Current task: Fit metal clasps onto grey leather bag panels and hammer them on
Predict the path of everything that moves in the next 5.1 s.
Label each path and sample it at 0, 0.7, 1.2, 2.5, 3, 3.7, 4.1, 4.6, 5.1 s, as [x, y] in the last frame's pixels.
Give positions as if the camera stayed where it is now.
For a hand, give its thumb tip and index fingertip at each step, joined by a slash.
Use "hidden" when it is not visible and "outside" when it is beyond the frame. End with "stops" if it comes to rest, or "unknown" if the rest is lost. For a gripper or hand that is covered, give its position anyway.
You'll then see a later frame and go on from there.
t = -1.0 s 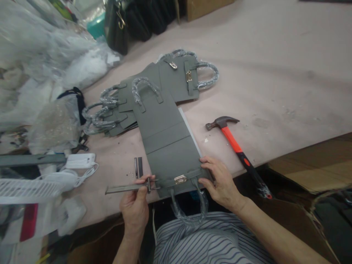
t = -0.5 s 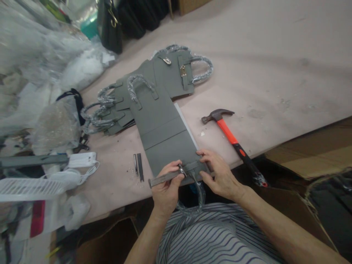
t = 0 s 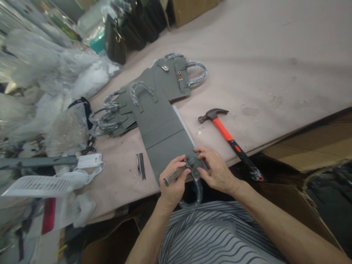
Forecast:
two-pronged metal punch: [176, 175] [177, 171] [178, 174] [178, 173] [182, 172] [187, 182] [181, 170] [183, 167] [189, 163]
left hand: [187, 169]/[187, 165] [188, 168]/[187, 165] [187, 169]/[188, 166] [187, 168]/[189, 165] [188, 167]/[192, 165] [190, 172]/[192, 167] [186, 165]/[192, 164] stops
right hand: [201, 168]/[198, 160] [201, 168]/[198, 161] [202, 168]/[198, 161] [201, 167]/[198, 161] [201, 167]/[198, 161] [201, 167]/[198, 160] [201, 167]/[198, 160] [201, 167]/[197, 160] [232, 149]/[234, 144]

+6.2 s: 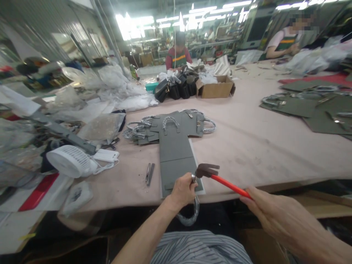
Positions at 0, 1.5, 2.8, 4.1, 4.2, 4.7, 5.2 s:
claw hammer with orange and black handle: [237, 189] [220, 171] stops
two-pronged metal punch: [194, 179] [149, 159] [144, 162] stops
flat dark metal chisel: [151, 174] [151, 174] [151, 174] [151, 174] [151, 174] [150, 168] [140, 178]
left hand: [193, 183]/[195, 183] [156, 161]/[155, 166] [169, 188]/[173, 189] [149, 164]/[148, 166] [151, 166]/[149, 167] [152, 168]/[151, 170] [143, 178]/[138, 177]
right hand: [242, 196]/[251, 202] [195, 187]/[191, 174] [193, 184]/[189, 185] [187, 180]/[186, 180] stops

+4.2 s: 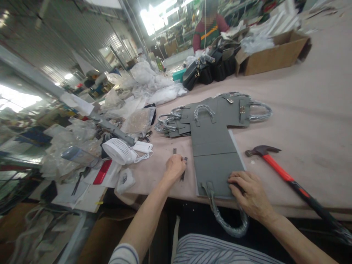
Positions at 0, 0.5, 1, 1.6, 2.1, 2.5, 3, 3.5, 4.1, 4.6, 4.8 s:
flat dark metal chisel: [184, 168] [183, 164] [175, 174] [171, 183] [172, 182] [207, 183] [208, 183] [211, 182] [208, 182] [210, 186] [211, 187]
left hand: [185, 162]/[183, 163] [186, 164]/[184, 166] [177, 174]/[173, 173] [177, 181]/[174, 180] [179, 183]/[177, 180] [211, 184]/[211, 181] [214, 185]/[214, 182] [214, 183]/[217, 182] [213, 183]/[214, 182] [215, 187]/[216, 184] [216, 187]/[216, 185]

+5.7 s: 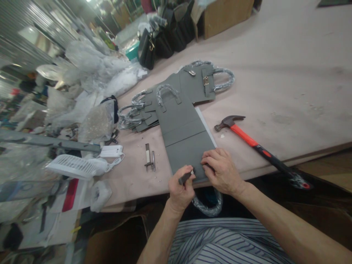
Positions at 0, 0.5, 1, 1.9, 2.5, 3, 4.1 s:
flat dark metal chisel: [186, 177] [192, 171] [189, 176] [191, 168] [191, 165] [191, 164] [189, 167]
right hand: [205, 164]/[202, 166] [205, 164]/[202, 166] [206, 165]/[203, 166] [237, 154]/[235, 147] [250, 148]/[254, 156] [299, 213]/[301, 201] [243, 150]/[242, 145]

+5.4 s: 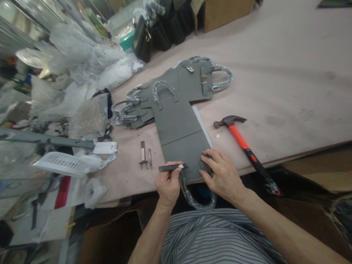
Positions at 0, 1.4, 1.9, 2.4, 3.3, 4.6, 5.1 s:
claw hammer with orange and black handle: [243, 144] [243, 144] [243, 144] [243, 144] [243, 144] [250, 190] hidden
flat dark metal chisel: [171, 168] [185, 171] [187, 172] [191, 173] [192, 173] [188, 175] [189, 172]
left hand: [181, 169]/[182, 167] [189, 171]/[189, 169] [190, 172]/[191, 170] [191, 172]/[193, 170] [192, 170]/[195, 167] stops
right hand: [203, 169]/[199, 159] [204, 169]/[201, 158] [204, 169]/[200, 158] [204, 169]/[200, 158] [205, 169]/[201, 159] [261, 205]/[278, 208] [292, 208]/[291, 201]

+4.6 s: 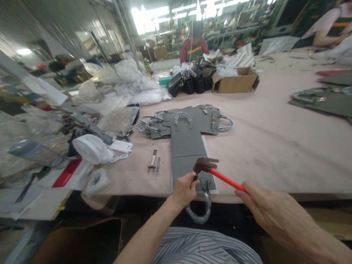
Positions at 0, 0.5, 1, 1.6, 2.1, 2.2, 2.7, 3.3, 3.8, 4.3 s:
claw hammer with orange and black handle: [237, 186] [300, 182] [256, 175] [234, 171] stops
flat dark metal chisel: [196, 176] [196, 175] [196, 176] [197, 174] [166, 161] [166, 166] stops
thin round metal punch: [158, 166] [158, 166] [158, 166] [158, 166] [158, 166] [158, 166] [157, 159] [188, 171] [190, 173] [192, 175]
left hand: [195, 179]/[198, 178] [195, 180]/[197, 179] [197, 180]/[199, 177] [193, 177]/[194, 177] [163, 166]/[163, 165] [162, 164]/[162, 164] [155, 162]/[155, 162] [191, 171]/[191, 172] [189, 171]/[191, 174] [190, 175]/[194, 176]
right hand: [242, 193]/[252, 202] [255, 188]/[258, 195] unknown

